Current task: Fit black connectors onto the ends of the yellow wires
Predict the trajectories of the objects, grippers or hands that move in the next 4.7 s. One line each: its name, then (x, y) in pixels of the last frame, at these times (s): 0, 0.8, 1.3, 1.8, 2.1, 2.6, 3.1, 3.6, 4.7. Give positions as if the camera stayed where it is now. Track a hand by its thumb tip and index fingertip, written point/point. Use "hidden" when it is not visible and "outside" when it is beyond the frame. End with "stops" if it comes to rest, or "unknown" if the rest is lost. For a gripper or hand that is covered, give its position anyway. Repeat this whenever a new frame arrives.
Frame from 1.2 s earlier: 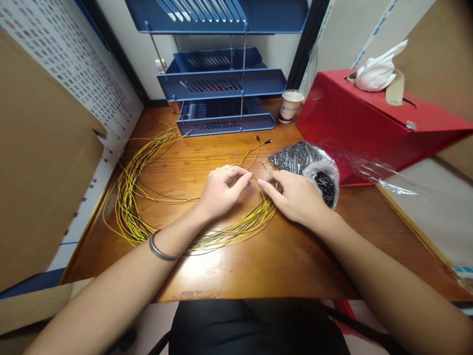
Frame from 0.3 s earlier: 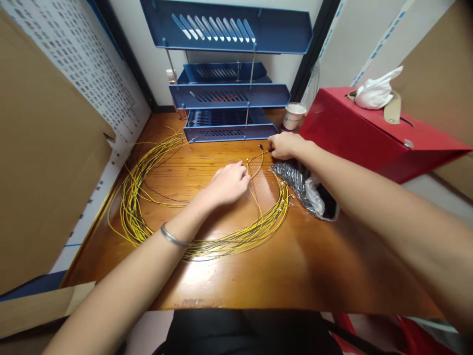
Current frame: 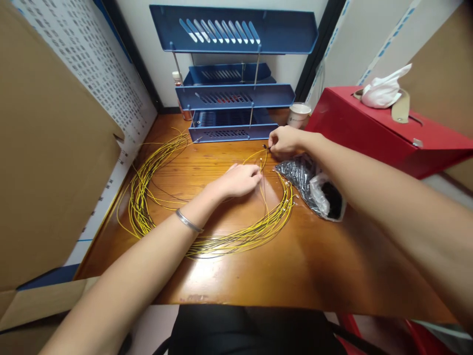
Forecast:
single yellow wire: (264, 192) (261, 191) (253, 189) (259, 192) (263, 194) (264, 193) (259, 190) (260, 195) (253, 198)
left hand: (260, 175)/(256, 183) (260, 177)/(253, 186) (248, 167)/(243, 176) (254, 174)/(249, 183) (261, 176)/(259, 184) (262, 173)/(259, 181) (256, 173)/(252, 182) (262, 189)/(258, 195) (254, 170)/(256, 189)
right hand: (273, 152)/(271, 150) (259, 149)/(259, 144) (268, 140)/(267, 142) (275, 158)/(275, 158) (266, 159)/(266, 155) (262, 155)/(265, 154) (262, 161)/(261, 170) (260, 201)/(254, 203) (258, 208)/(258, 218)

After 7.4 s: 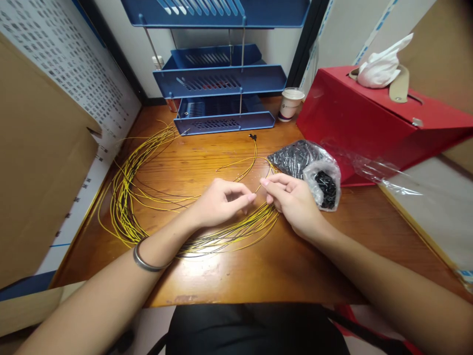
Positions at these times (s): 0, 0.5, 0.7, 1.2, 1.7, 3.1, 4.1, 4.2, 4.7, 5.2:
single yellow wire: (258, 189) (259, 187) (256, 191) (256, 191) (256, 190) (256, 188) (262, 181) stops
right hand: (257, 180)/(262, 188) (262, 175)/(265, 186) (253, 184)/(261, 198) (252, 187)/(260, 197) (253, 186)/(259, 195) (254, 184)/(260, 191) (270, 169)/(273, 177) (278, 162)/(279, 172) (263, 171)/(267, 182) (265, 170)/(271, 185)

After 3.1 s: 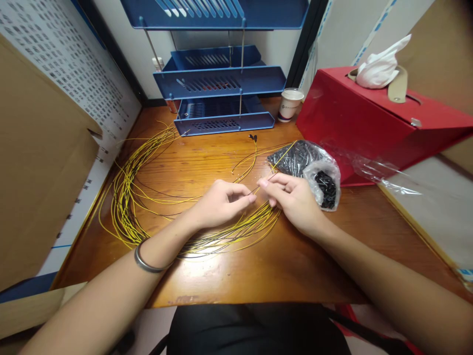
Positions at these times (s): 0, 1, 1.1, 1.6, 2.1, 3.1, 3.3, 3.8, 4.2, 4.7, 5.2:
single yellow wire: (256, 188) (262, 182) (265, 180) (262, 184) (263, 183) (261, 181) (259, 185) (265, 179) (265, 182) (270, 181) (280, 175)
right hand: (254, 185)/(261, 192) (270, 169)/(273, 178) (278, 163)/(279, 172) (263, 172)/(267, 183) (266, 170)/(271, 185) (265, 171)/(267, 182) (258, 179)/(262, 194) (273, 167)/(277, 180) (269, 169)/(271, 176) (258, 179)/(263, 187) (262, 175)/(266, 184)

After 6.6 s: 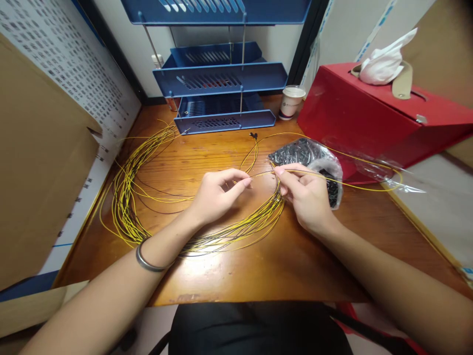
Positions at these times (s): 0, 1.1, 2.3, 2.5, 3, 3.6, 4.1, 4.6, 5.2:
single yellow wire: (307, 173) (306, 184) (307, 192) (307, 191) (308, 192) stops
right hand: (274, 170)/(274, 175) (263, 182)/(263, 186) (260, 186)/(260, 191) stops

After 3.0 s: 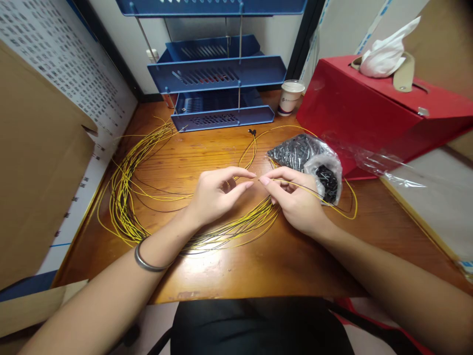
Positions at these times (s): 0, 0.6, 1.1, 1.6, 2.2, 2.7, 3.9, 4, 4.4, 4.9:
left hand: (254, 185)/(254, 179) (253, 183)/(251, 183) (253, 182)/(253, 186) (248, 173)/(248, 178) (254, 182)/(253, 184) stops

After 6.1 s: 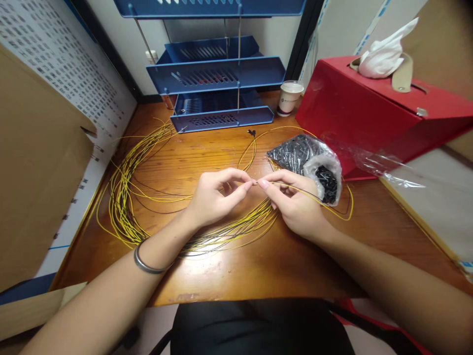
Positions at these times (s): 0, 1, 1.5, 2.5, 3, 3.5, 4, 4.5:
left hand: (252, 185)/(251, 186) (252, 183)/(252, 186) (254, 184)/(253, 187) (250, 179)/(249, 196) (254, 187)/(254, 185) (252, 184)/(251, 193) (253, 187)/(243, 201) (255, 192)/(245, 211)
right hand: (259, 182)/(258, 188) (257, 183)/(256, 189) (258, 183)/(258, 189) (260, 184)/(259, 190) (261, 184)/(258, 189) (260, 184)/(258, 190) (259, 185)/(258, 191) (252, 193)/(254, 197)

